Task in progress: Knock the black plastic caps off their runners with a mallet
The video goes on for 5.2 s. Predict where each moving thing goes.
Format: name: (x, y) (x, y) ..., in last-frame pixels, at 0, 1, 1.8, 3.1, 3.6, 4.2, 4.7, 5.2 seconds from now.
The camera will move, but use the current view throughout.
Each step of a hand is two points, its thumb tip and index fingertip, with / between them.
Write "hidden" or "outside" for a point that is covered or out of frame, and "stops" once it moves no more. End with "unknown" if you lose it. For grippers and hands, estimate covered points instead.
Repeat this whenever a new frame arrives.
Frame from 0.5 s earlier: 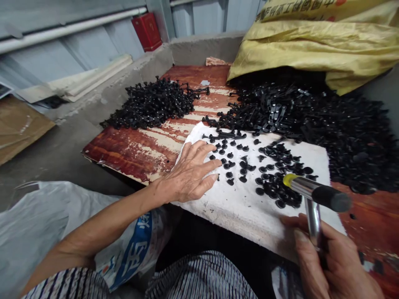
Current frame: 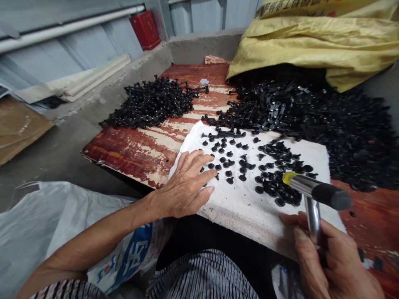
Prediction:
mallet with yellow and black tips: (312, 214) (313, 214) (312, 217) hidden hidden (356, 201) (328, 214) (317, 199)
black branched plastic runner: (224, 134) (224, 134) (224, 134) hidden hidden (243, 139) (257, 212) (264, 207)
left hand: (211, 188)/(217, 176) (222, 172)/(230, 166) (216, 184)/(228, 183) (218, 127)/(222, 130) (216, 127)/(220, 130) (256, 158)/(235, 159) (216, 162)/(215, 169) (198, 133)/(201, 139)

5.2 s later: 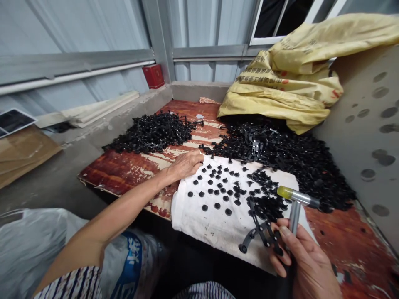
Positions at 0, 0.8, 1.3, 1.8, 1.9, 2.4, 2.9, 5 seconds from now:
mallet with yellow and black tips: (294, 220) (296, 226) (306, 233) (286, 234) (284, 233) (281, 230) (282, 230) hidden
black branched plastic runner: (259, 228) (254, 226) (257, 232) (179, 198) stops
left hand: (199, 162)/(201, 166) (235, 204)/(232, 204) (289, 238)/(261, 229) (189, 192)/(181, 190) (187, 193)/(180, 190) (185, 194)/(180, 195) stops
right hand: (277, 225)/(277, 222) (281, 223)/(281, 222) (295, 235)/(285, 232) (268, 236)/(270, 234) (266, 236)/(269, 234) (261, 236)/(267, 234) (261, 235)/(267, 233) unknown

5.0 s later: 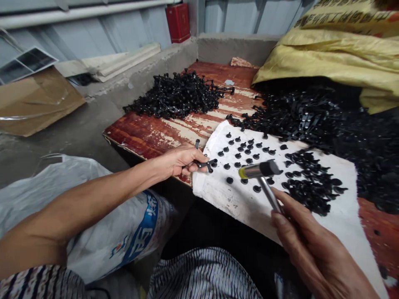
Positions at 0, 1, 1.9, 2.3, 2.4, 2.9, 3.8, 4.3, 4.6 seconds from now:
mallet with yellow and black tips: hidden (227, 165) (315, 194) (310, 198) (309, 198) (307, 199) (303, 199) (276, 182) (253, 154)
black branched plastic runner: (201, 163) (200, 162) (209, 145) stops
left hand: (208, 161)/(205, 162) (205, 162)/(203, 163) (214, 144)/(216, 141) (214, 144)/(216, 143) stops

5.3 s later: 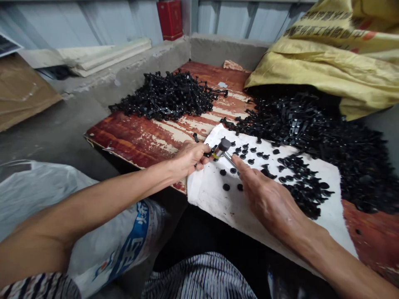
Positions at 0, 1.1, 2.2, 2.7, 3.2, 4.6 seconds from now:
mallet with yellow and black tips: hidden (296, 208) (292, 206) (291, 206) (283, 201) (245, 181)
black branched plastic runner: (205, 152) (209, 189) (212, 184) stops
left hand: (210, 151)/(211, 153) (222, 177)/(209, 185) (221, 172)/(212, 182) (219, 172)/(211, 180) (218, 173)/(211, 179) (217, 173)/(208, 184)

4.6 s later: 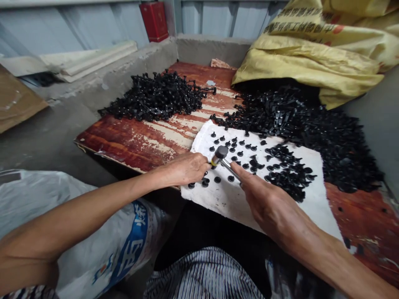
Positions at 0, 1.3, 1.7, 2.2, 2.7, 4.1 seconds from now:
mallet with yellow and black tips: (231, 169) (293, 201) (292, 200) (291, 200) (291, 199) (263, 185)
black branched plastic runner: (203, 175) (214, 193) stops
left hand: (207, 166)/(199, 177) (216, 179)/(209, 188) (216, 181)/(208, 193) (217, 181)/(210, 192) (217, 182)/(210, 192) (215, 182)/(206, 193)
right hand: (248, 189)/(233, 162) (280, 208)/(271, 210) (280, 208)/(270, 210) (280, 208)/(270, 211) (282, 208)/(270, 212) (265, 216)/(255, 176)

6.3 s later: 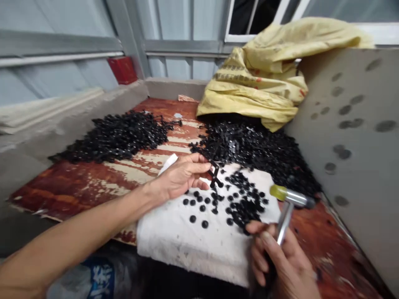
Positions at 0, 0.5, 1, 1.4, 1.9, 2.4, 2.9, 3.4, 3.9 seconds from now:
mallet with yellow and black tips: (284, 224) (304, 257) (244, 253) (226, 238) (227, 235) (249, 238) (248, 237) (248, 236) (244, 236)
black branched plastic runner: (215, 175) (261, 258) (199, 272) (191, 260) (184, 241) (178, 226) stops
left hand: (212, 168)/(207, 166) (246, 274)/(228, 281) (222, 279)/(213, 260) (203, 263)/(192, 251) (197, 246)/(183, 236) (189, 226)/(178, 225) (188, 224)/(179, 227) (187, 224)/(180, 229) (184, 221)/(179, 226)
right hand: (263, 228)/(264, 234) (269, 255)/(270, 257) (223, 268)/(226, 268) (207, 252)/(213, 256) (215, 248)/(215, 247) (235, 249)/(235, 244) (235, 248)/(235, 243) (236, 250)/(235, 244) (234, 251)/(232, 241)

